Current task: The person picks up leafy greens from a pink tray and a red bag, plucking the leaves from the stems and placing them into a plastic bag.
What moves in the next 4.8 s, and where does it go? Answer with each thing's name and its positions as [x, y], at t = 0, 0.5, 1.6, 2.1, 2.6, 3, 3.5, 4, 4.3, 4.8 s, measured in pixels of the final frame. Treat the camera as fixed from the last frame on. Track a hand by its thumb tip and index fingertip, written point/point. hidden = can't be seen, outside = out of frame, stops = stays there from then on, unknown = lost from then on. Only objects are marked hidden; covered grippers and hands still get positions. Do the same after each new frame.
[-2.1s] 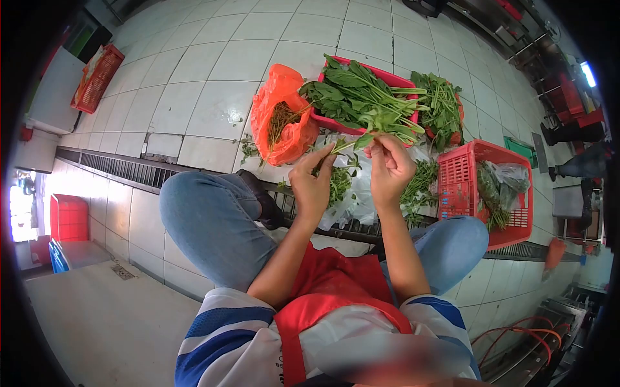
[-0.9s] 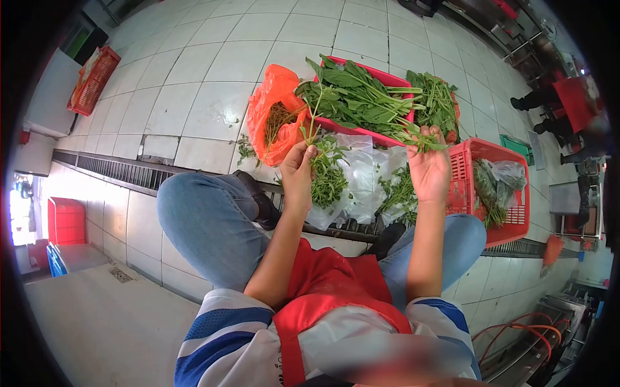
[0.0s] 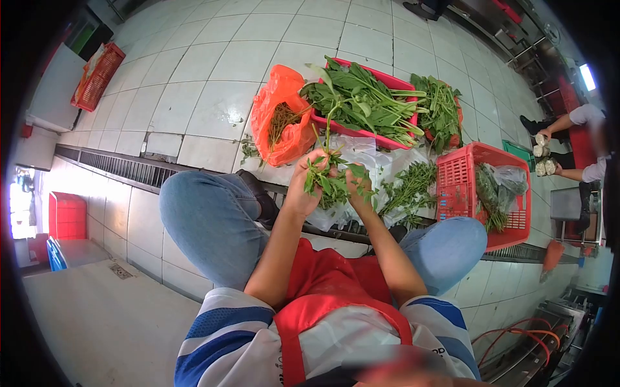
leafy green sprig: [327, 150] [289, 124] [292, 121] hidden hidden hidden hidden hidden hidden hidden
bunch of thin leafy stems: [409, 188] [409, 188] [456, 162] [517, 167] [574, 176] [563, 183] [489, 124] [451, 109] [415, 117] [359, 96]
left hand: [323, 157]/[331, 155] [286, 136]/[293, 132] [318, 109]/[317, 106] [405, 177]/[407, 175] [402, 142]/[406, 144] [387, 160]/[391, 163] [366, 160]/[358, 147] [359, 161]/[350, 143] [352, 162]/[344, 140] [331, 154]/[335, 142]
right hand: [351, 167]/[352, 165] [366, 173]/[365, 170] [408, 195]/[406, 198] [426, 185]/[422, 184] [386, 180]/[384, 172] [413, 153]/[411, 147] [403, 158]/[403, 148] [393, 161]/[394, 153] [362, 166]/[363, 160] [351, 147]/[355, 142]

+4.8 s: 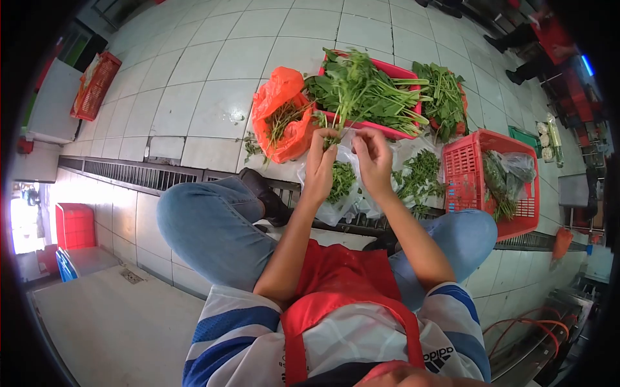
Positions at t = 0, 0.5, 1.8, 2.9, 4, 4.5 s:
bunch of thin leafy stems: [349, 95] [306, 92] [375, 101] [372, 106] [359, 94] [365, 107]
left hand: [333, 150]/[337, 137] [316, 134]/[318, 129] [347, 153]/[349, 150] [344, 152]/[346, 133] [351, 152]/[351, 147] [341, 145]/[349, 149]
right hand: [353, 141]/[357, 136] [370, 136]/[377, 131] [386, 132]/[386, 122] [356, 133]/[364, 130] [383, 142]/[378, 142] [361, 141]/[363, 131]

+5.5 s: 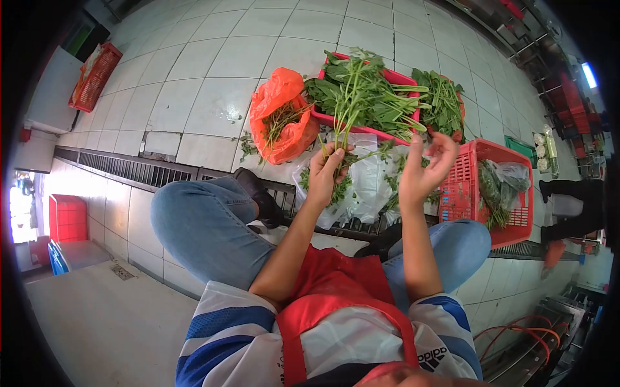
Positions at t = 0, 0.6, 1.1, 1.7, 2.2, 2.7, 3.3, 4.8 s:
bunch of thin leafy stems: [353, 102] [371, 114] [304, 120] [294, 121] [324, 131] [364, 143] [361, 152] [348, 153]
left hand: [340, 150]/[349, 149] [345, 151]/[354, 151] [323, 145]/[332, 147] [312, 136]/[318, 134] [328, 146]/[335, 145] [359, 162]/[362, 159] [350, 174]/[353, 174] [347, 174]/[349, 169]
right hand: [413, 135]/[422, 134] [356, 150]/[364, 138] [367, 144]/[367, 136] [406, 136]/[403, 129] [439, 157]/[440, 153] [389, 141]/[388, 125] [390, 141]/[395, 120] [359, 165]/[360, 158]

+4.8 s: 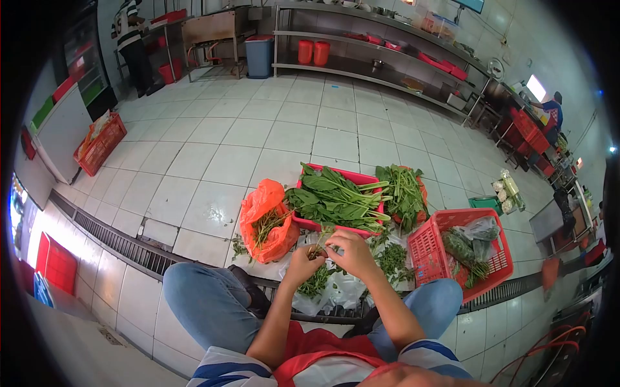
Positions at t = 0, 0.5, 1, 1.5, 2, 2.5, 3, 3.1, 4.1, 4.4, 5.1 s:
bunch of thin leafy stems: [322, 242] [326, 244] [289, 223] [282, 223] [309, 232] [327, 225] [339, 223] [341, 225] [331, 228] stops
left hand: [322, 258]/[324, 255] [326, 251]/[326, 257] [297, 236]/[304, 239] [296, 239]/[296, 236] [311, 243]/[310, 242] [337, 239]/[336, 238] [349, 243]/[348, 241] [352, 246]/[350, 244] [343, 248]/[341, 247] stops
right hand: [330, 249]/[330, 243] [333, 256]/[334, 251] [366, 238]/[364, 241] [312, 262]/[311, 264] [328, 231]/[323, 229] [341, 234]/[339, 230] [364, 235]/[364, 228] [367, 236]/[367, 230] [364, 231]/[366, 219] [363, 233]/[360, 229] [372, 226]/[372, 222]

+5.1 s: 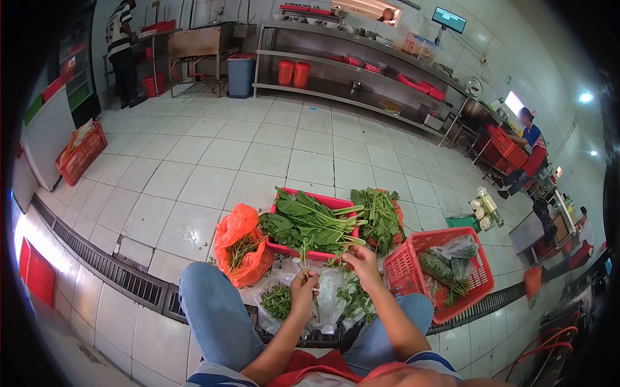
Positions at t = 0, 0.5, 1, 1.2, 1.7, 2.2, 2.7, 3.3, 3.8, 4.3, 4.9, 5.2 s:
bunch of thin leafy stems: [304, 257] [304, 258] [305, 258] [307, 256] [281, 249] [301, 248] [319, 258] [331, 258] [339, 264] [338, 258] [328, 260] [327, 259]
left hand: [317, 276]/[315, 275] [316, 276]/[314, 275] [317, 276]/[314, 275] [320, 276]/[317, 274] [304, 268]/[303, 267] [309, 270]/[306, 270] [313, 276]/[312, 277] [309, 273]/[308, 272] [321, 275]/[321, 275] [316, 272]/[318, 273] [313, 272]/[312, 269] [310, 271]/[310, 268]
right hand: [346, 254]/[345, 249] [345, 254]/[345, 252] [346, 254]/[347, 250] [350, 251]/[352, 245] [394, 236]/[395, 232] [323, 269]/[321, 264] [324, 273]/[324, 273] [360, 244]/[354, 244] [351, 252]/[349, 242] [357, 253]/[352, 237] [349, 262]/[349, 241] [349, 263]/[349, 240]

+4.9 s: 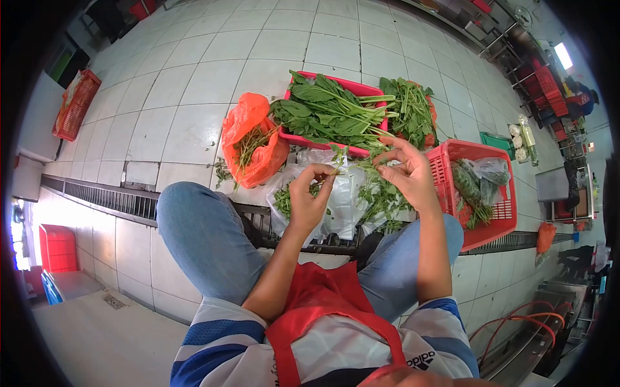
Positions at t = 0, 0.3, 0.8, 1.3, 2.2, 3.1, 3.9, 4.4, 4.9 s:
bunch of thin leafy stems: [353, 163] [352, 161] [366, 167] [332, 169] [345, 167] [307, 183] [261, 139] [255, 138] [255, 138]
left hand: [331, 176]/[331, 172] [328, 175]/[328, 171] [341, 181]/[340, 179] [331, 178]/[329, 173] [325, 179]/[326, 172] [316, 182]/[311, 176] [256, 132]/[253, 132] [238, 138]/[227, 138] [323, 161]/[326, 154]
right hand: [380, 168]/[383, 139] [381, 171]/[383, 138] [392, 156]/[392, 136] [368, 162]/[367, 156] [353, 168]/[353, 161] [351, 162]/[350, 165] [338, 180]/[335, 177] [381, 196]/[384, 194] [365, 183]/[363, 184]

